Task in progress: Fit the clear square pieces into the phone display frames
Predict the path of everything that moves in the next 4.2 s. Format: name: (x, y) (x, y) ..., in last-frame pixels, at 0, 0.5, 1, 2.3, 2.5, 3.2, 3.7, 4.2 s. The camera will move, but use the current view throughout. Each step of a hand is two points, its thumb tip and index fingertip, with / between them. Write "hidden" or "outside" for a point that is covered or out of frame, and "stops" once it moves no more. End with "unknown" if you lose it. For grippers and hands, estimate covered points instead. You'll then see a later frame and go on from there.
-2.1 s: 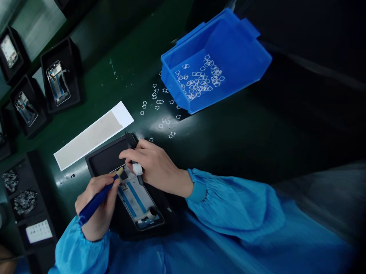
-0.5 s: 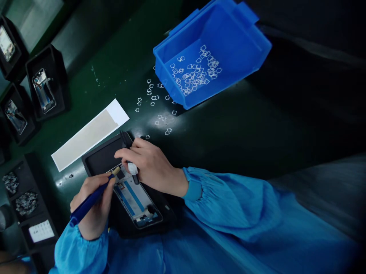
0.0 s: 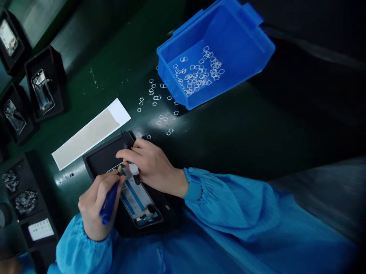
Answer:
blue pen-shaped pressing tool: (111, 198) (63, 205) (117, 189) (15, 134) (9, 131) (29, 126) (12, 137) (108, 229)
black tweezers with white wrap: (132, 161) (132, 162) (131, 164) (128, 164) (124, 162) (52, 113) (54, 100) hidden
black tray with phone display frame: (15, 114) (15, 114) (15, 114) (10, 114) (9, 114) (11, 117) (0, 119) (119, 200)
left hand: (122, 178)/(119, 178) (81, 187)/(82, 188) (112, 182)/(118, 170) unknown
right hand: (127, 158)/(119, 160) (130, 160)/(117, 159) (125, 161)/(116, 160) (116, 165)/(113, 158) (112, 163)/(110, 156) (47, 126)/(47, 112) (45, 113)/(50, 98) unknown

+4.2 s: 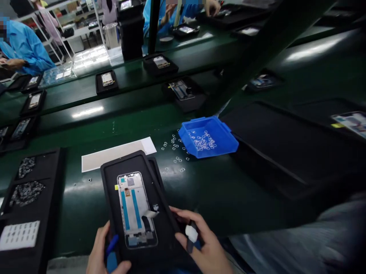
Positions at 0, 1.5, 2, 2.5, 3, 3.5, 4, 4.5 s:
blue pen-shaped pressing tool: (112, 245) (139, 150) (139, 148) (122, 163) (128, 165) (130, 166) (134, 168) (130, 168)
black tweezers with white wrap: hidden (165, 145) (174, 144) (158, 170) (158, 170) (158, 170) (161, 172) (160, 172)
left hand: (120, 256)/(108, 219) (138, 152)/(146, 153) (138, 150)/(145, 150) (130, 165)/(125, 173) (131, 168)/(126, 173) (132, 171)/(129, 173) (132, 172)/(131, 171) (127, 172)/(125, 168)

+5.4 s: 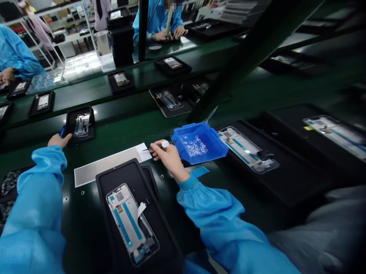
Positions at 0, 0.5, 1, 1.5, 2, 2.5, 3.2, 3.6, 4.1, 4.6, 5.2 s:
blue pen-shaped pressing tool: (63, 132) (133, 141) (134, 141) (134, 142) (133, 142) (111, 186) (116, 184) (117, 184) (118, 184) (118, 184) (123, 185)
black tweezers with white wrap: (161, 145) (149, 140) (149, 140) (150, 139) (158, 141) (136, 177) (137, 177) (137, 176) (137, 176) (137, 176) (140, 179)
black tray with phone display frame: (81, 124) (73, 125) stops
left hand: (77, 131)/(71, 134) (134, 150)/(131, 150) (133, 150)/(130, 151) (134, 151)/(131, 151) (134, 150)/(131, 151) (115, 188)/(111, 195) (117, 187)/(116, 190) (118, 186)/(117, 190) stops
right hand: (149, 143)/(154, 146) (141, 140)/(146, 143) (141, 141)/(147, 144) (142, 141)/(146, 143) (145, 138)/(151, 144) (123, 180)/(131, 182) (125, 179)/(131, 182) (126, 179)/(131, 181) (126, 179)/(131, 182) (126, 179)/(131, 182) (129, 181)/(134, 185)

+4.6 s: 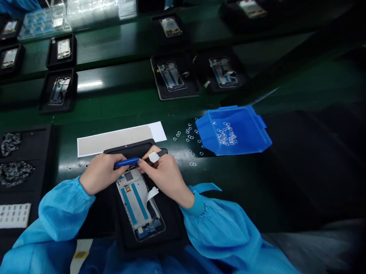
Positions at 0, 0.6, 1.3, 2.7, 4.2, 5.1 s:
blue pen-shaped pressing tool: (126, 162) (131, 164) (89, 198) (147, 118) (146, 163) (149, 167)
black tweezers with white wrap: (152, 158) (156, 162) (190, 168) (166, 120) (179, 179) (179, 180)
left hand: (126, 165)/(125, 167) (126, 166)/(125, 166) (108, 193)/(106, 179) (145, 127)/(141, 128) (151, 169)/(142, 172) (147, 170)/(143, 171)
right hand: (138, 159)/(144, 163) (141, 162)/(147, 167) (167, 163)/(171, 169) (157, 119)/(164, 123) (164, 171)/(169, 181) (164, 171)/(167, 182)

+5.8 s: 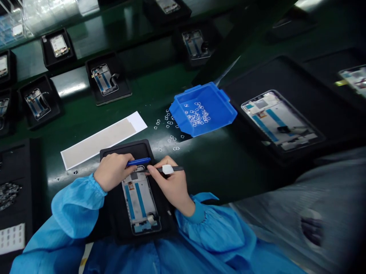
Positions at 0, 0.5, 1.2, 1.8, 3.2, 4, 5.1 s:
blue pen-shaped pressing tool: (138, 162) (137, 161) (98, 203) (18, 115) hidden (128, 119) (114, 161)
black tweezers with white wrap: (165, 170) (160, 170) (176, 171) (188, 154) (174, 141) (151, 118) (145, 159)
black tray with phone display frame: (139, 196) (139, 196) (140, 198) (50, 107) (46, 97) stops
black tray with phone display frame: hidden hidden hidden (127, 185) (136, 198) stops
left hand: (134, 165)/(130, 165) (133, 165)/(130, 166) (107, 201)/(103, 187) (29, 117)/(30, 119) (130, 257)/(132, 246) (129, 127)/(127, 126) (120, 162)/(115, 169)
right hand: (149, 164)/(154, 173) (146, 166)/(153, 173) (161, 167)/(166, 172) (178, 145)/(179, 149) (166, 134)/(164, 136) (139, 117)/(147, 121) (130, 160)/(138, 164)

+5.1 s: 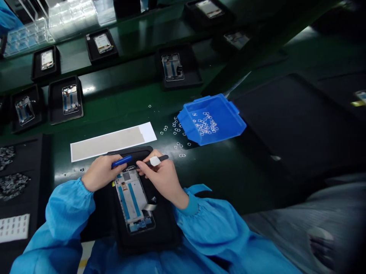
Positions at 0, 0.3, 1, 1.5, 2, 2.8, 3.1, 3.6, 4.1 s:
blue pen-shaped pressing tool: (121, 161) (122, 161) (124, 161) (129, 164) (130, 164) (102, 244) (59, 121) (72, 166) (79, 170)
black tweezers with white wrap: (152, 162) (149, 164) (149, 164) (148, 165) (147, 167) (177, 175) (192, 168) (172, 170) (143, 204)
black tray with phone display frame: (139, 200) (139, 200) (139, 200) (139, 200) (139, 200) (133, 201) (94, 112) (85, 94) (85, 94)
left hand: (126, 163)/(121, 169) (127, 163)/(121, 170) (126, 164)/(122, 169) (125, 167)/(124, 167) (126, 167)/(124, 168) (103, 229)/(102, 203) (72, 124)/(71, 119) (79, 164)/(79, 161) (83, 169)/(82, 164)
right hand: (137, 162)/(144, 166) (136, 163)/(142, 168) (136, 163)/(142, 169) (136, 164)/(141, 170) (135, 165)/(142, 172) (170, 166)/(167, 173) (190, 159)/(180, 160) (163, 166)/(158, 165) (137, 200)/(125, 194)

